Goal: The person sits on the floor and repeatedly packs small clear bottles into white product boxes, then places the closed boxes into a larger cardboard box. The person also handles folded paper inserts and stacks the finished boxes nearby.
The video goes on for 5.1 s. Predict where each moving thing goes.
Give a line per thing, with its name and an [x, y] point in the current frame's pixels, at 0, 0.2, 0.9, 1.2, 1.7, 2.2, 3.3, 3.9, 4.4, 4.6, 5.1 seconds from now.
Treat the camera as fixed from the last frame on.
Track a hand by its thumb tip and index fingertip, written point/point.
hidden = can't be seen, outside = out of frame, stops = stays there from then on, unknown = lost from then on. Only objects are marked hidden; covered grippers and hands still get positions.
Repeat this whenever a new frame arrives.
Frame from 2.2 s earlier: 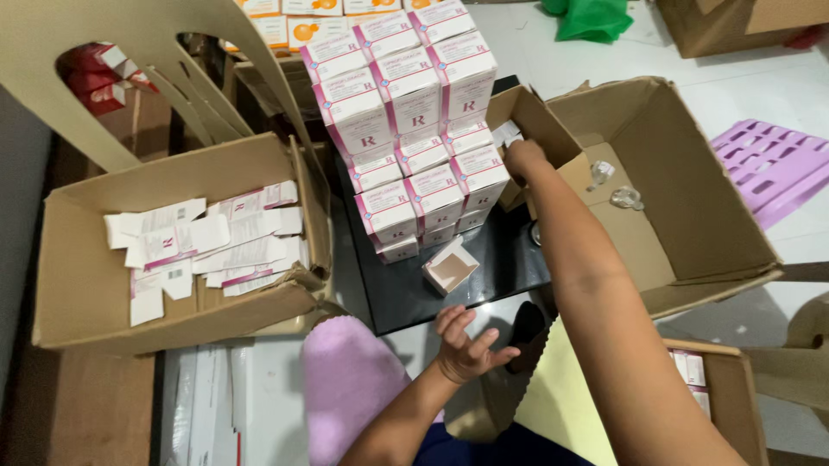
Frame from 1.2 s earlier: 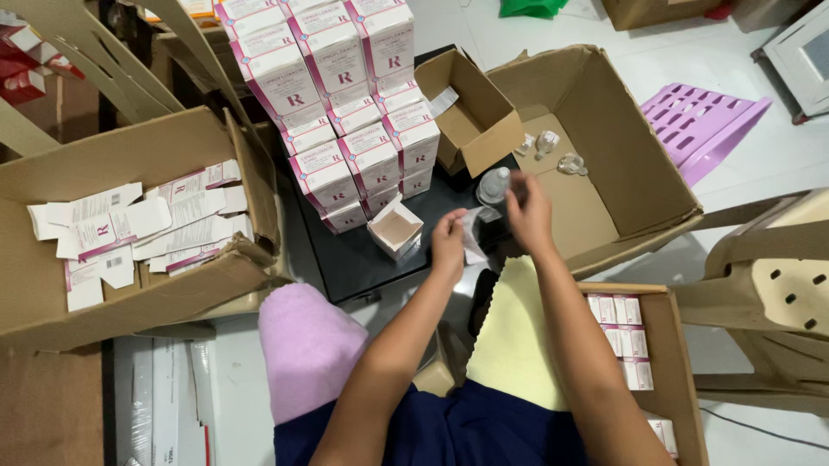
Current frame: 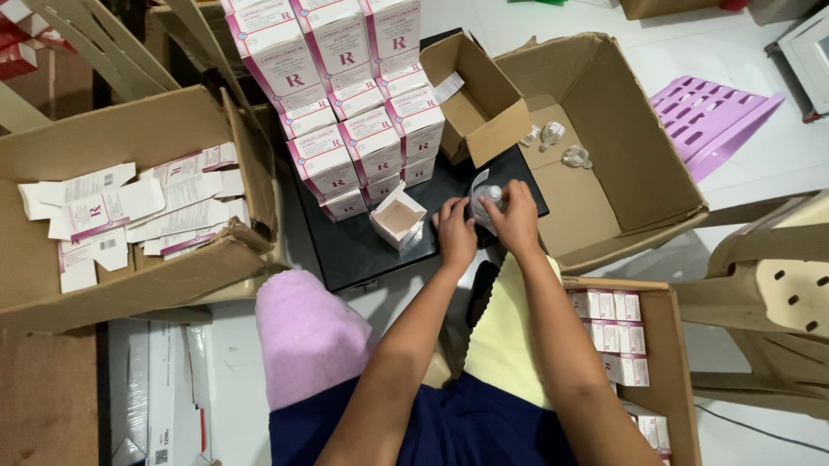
white and pink product box: [398, 217] [398, 217] [398, 217] [381, 209] [388, 205] [396, 209] [421, 220] stops
small clear bottle: [488, 201] [485, 201] [464, 222] [411, 224] [416, 237] [424, 250] [429, 239] [427, 250] [429, 251] [427, 248] [427, 240]
folded paper insert: [477, 197] [477, 199] [451, 233] [396, 235] [405, 252] [422, 265] [412, 230] [412, 238] [415, 242] [413, 241] [413, 235]
left hand: [470, 220]/[466, 200] [471, 223]/[465, 200] [419, 262]/[390, 229] [392, 245]/[371, 214] [407, 246]/[371, 210] [404, 226]/[375, 208] [435, 258]/[409, 226] [440, 267]/[409, 227] stops
right hand: [481, 199]/[504, 199] [482, 229]/[500, 169] [457, 251]/[459, 206] [401, 247]/[403, 209] [412, 264]/[406, 233] [439, 278]/[411, 237] [428, 252]/[425, 214] [426, 271]/[422, 222] [430, 271]/[416, 227] [428, 270]/[414, 225] [424, 265]/[419, 220]

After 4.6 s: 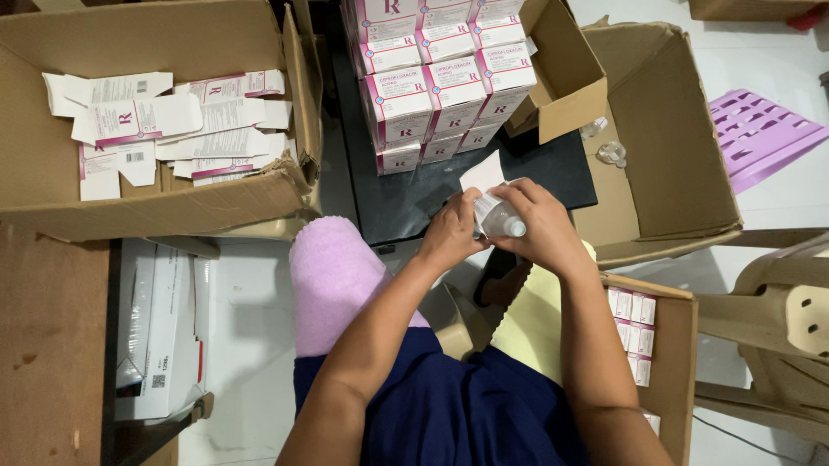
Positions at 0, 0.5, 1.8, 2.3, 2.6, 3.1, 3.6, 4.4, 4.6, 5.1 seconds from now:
left hand: [492, 241]/[477, 192] [493, 238]/[475, 189] [492, 232]/[474, 178] [489, 231]/[473, 176] [487, 232]/[472, 177] [488, 230]/[472, 174] [488, 225]/[468, 175] [476, 217]/[461, 193] [475, 216]/[457, 192] [483, 218]/[472, 187]
right hand: [495, 241]/[492, 192] [490, 235]/[497, 187] [498, 222]/[485, 188] [491, 211]/[489, 194] [502, 208]/[485, 191] [492, 223]/[474, 204] [505, 216]/[477, 197] [506, 193]/[503, 182] [501, 206]/[499, 197] [501, 216]/[507, 185]

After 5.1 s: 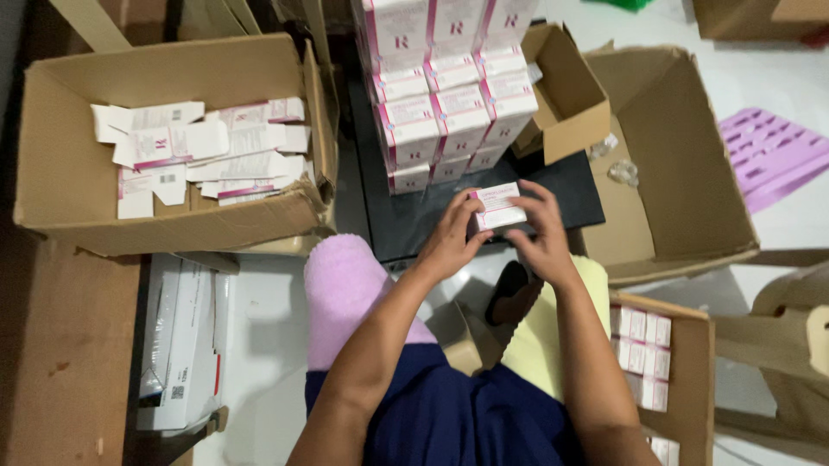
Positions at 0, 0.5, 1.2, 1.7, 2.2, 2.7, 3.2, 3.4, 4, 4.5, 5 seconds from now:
white and pink product box: [497, 207] [411, 57] [412, 49] stops
white and pink product box: [166, 144] [166, 144] [166, 144] [166, 144] [152, 147] [231, 152] [467, 239] [490, 197] [484, 227] [479, 246] [493, 222]
left hand: [490, 233]/[479, 204] [404, 87]/[383, 31] [349, 103]/[310, 57] [241, 137]/[250, 113] [235, 136]/[234, 129] [217, 174]/[211, 154] [455, 192]/[468, 167] [493, 234]/[439, 165] [489, 249]/[473, 198] [489, 259]/[466, 194] [481, 244]/[456, 175]
right hand: [507, 231]/[513, 202] [512, 218]/[513, 197] [487, 225]/[488, 206] [450, 249]/[447, 230] [447, 255]/[442, 235] [425, 269]/[435, 216] [454, 259]/[528, 185] [493, 210]/[524, 173] [532, 194]/[531, 176] [510, 222]/[509, 212] [518, 193]/[514, 189]

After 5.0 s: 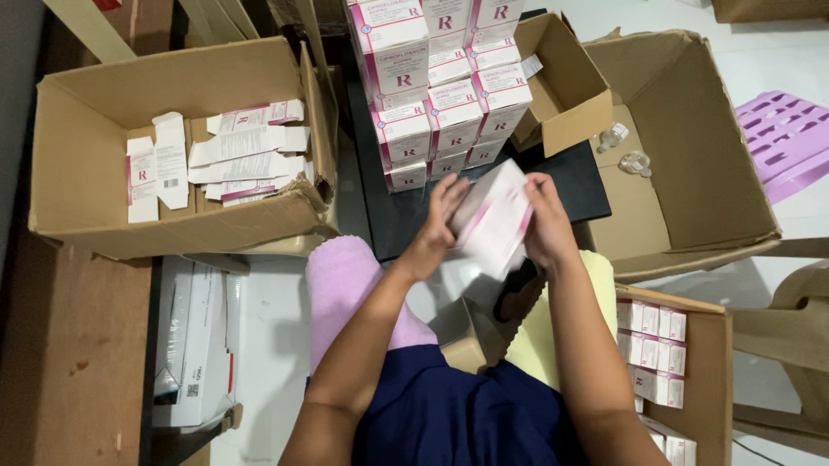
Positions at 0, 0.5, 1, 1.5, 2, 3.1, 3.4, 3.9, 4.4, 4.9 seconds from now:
white and pink product box: [494, 220] [466, 205] [479, 187] stops
folded paper insert: [530, 66] [530, 66] [530, 66] [530, 66] [533, 53] [637, 152] [668, 159] [641, 152] [676, 169] [590, 212]
small clear bottle: [635, 163] [635, 163] [635, 163] [635, 163] [635, 163] [635, 163] [644, 135] [619, 174] [683, 187] [649, 205]
left hand: [482, 243]/[455, 173] [476, 226]/[453, 195] [566, 237]/[569, 213] [579, 145]/[575, 102] [585, 154]/[575, 112] [655, 168]/[650, 171] [656, 164]/[652, 165] [657, 156]/[653, 154] [687, 147]/[686, 136] [612, 181]/[624, 173]
right hand: [521, 189]/[516, 185] [524, 191]/[513, 189] [580, 180]/[578, 173] [599, 92]/[593, 89] [549, 60]/[544, 56] [610, 181]/[616, 173] [634, 159]/[660, 127] [617, 181]/[634, 168] [694, 182]/[703, 182] [677, 210]/[688, 197]

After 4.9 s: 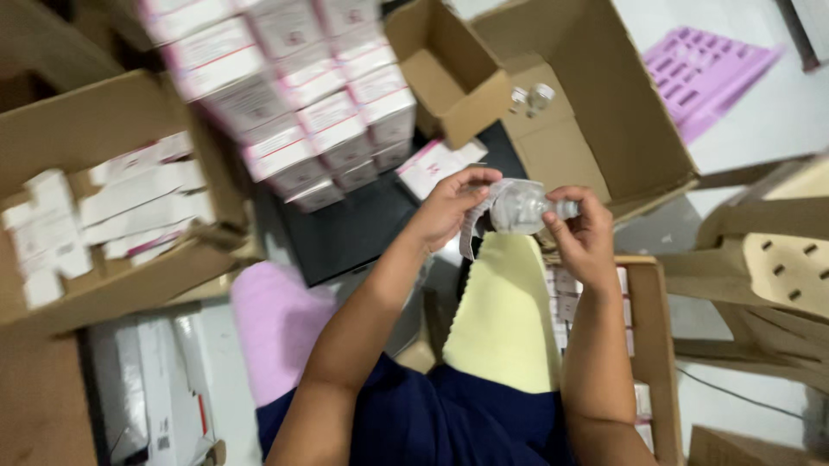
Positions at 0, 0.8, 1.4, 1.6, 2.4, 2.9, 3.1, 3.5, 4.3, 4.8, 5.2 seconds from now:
white and pink product box: [437, 168] [437, 168] [451, 158] [453, 157] [403, 234] [397, 241] [391, 246] [396, 241] [389, 245] [392, 241] [379, 241]
folded paper insert: [479, 217] [384, 245] [494, 195] [500, 190] [405, 237] [391, 244] [377, 254] hidden hidden hidden hidden
small clear bottle: [525, 207] [409, 238] [509, 196] [513, 191] [424, 239] [411, 242] [400, 250] [382, 250] hidden hidden hidden
left hand: [488, 188]/[499, 177] [398, 245]/[401, 216] [458, 196]/[441, 152] [452, 190]/[455, 150] [397, 266]/[386, 214] [388, 268]/[383, 220] [386, 270]/[382, 222] [387, 269]/[379, 218] [386, 265]/[374, 221] [383, 267]/[373, 218] [387, 263]/[362, 214]
right hand: [545, 211]/[553, 197] [395, 268]/[422, 213] [500, 200]/[529, 183] [510, 197]/[536, 183] [418, 259]/[439, 235] [411, 266]/[422, 240] [403, 273]/[405, 242] [397, 269]/[372, 231] [384, 258]/[374, 244] [408, 263]/[386, 259] [406, 240]/[389, 227]

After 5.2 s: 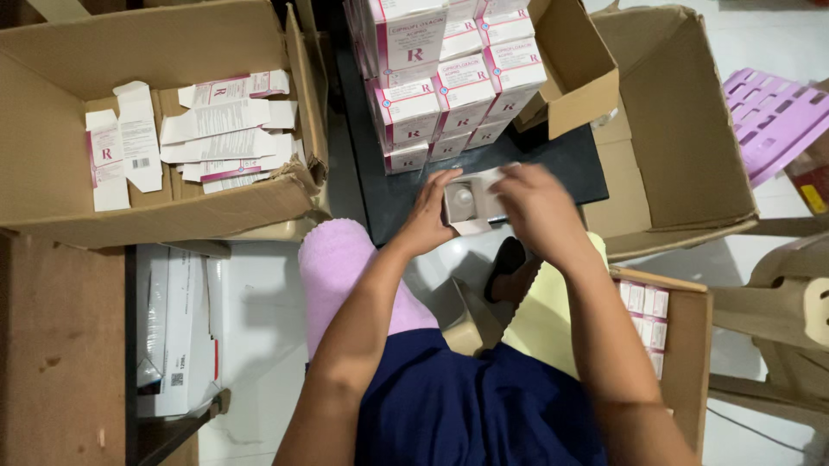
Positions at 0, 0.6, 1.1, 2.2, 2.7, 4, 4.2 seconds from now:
white and pink product box: [471, 203] [460, 198] [463, 194] [467, 6] stops
white and pink product box: [222, 120] [222, 120] [222, 120] [222, 120] [224, 115] [514, 197] [509, 189]
left hand: [468, 229]/[458, 175] [464, 225]/[441, 175] [466, 221]/[440, 175] [395, 92]/[333, 28] [266, 126]/[268, 112] [445, 210]/[440, 194] [503, 246]/[453, 168]
right hand: [507, 205]/[493, 188] [457, 212]/[459, 197] [452, 224]/[456, 205] [482, 62]/[503, 21] [374, 172]/[361, 162] [521, 214]/[519, 203] [521, 213]/[515, 197]

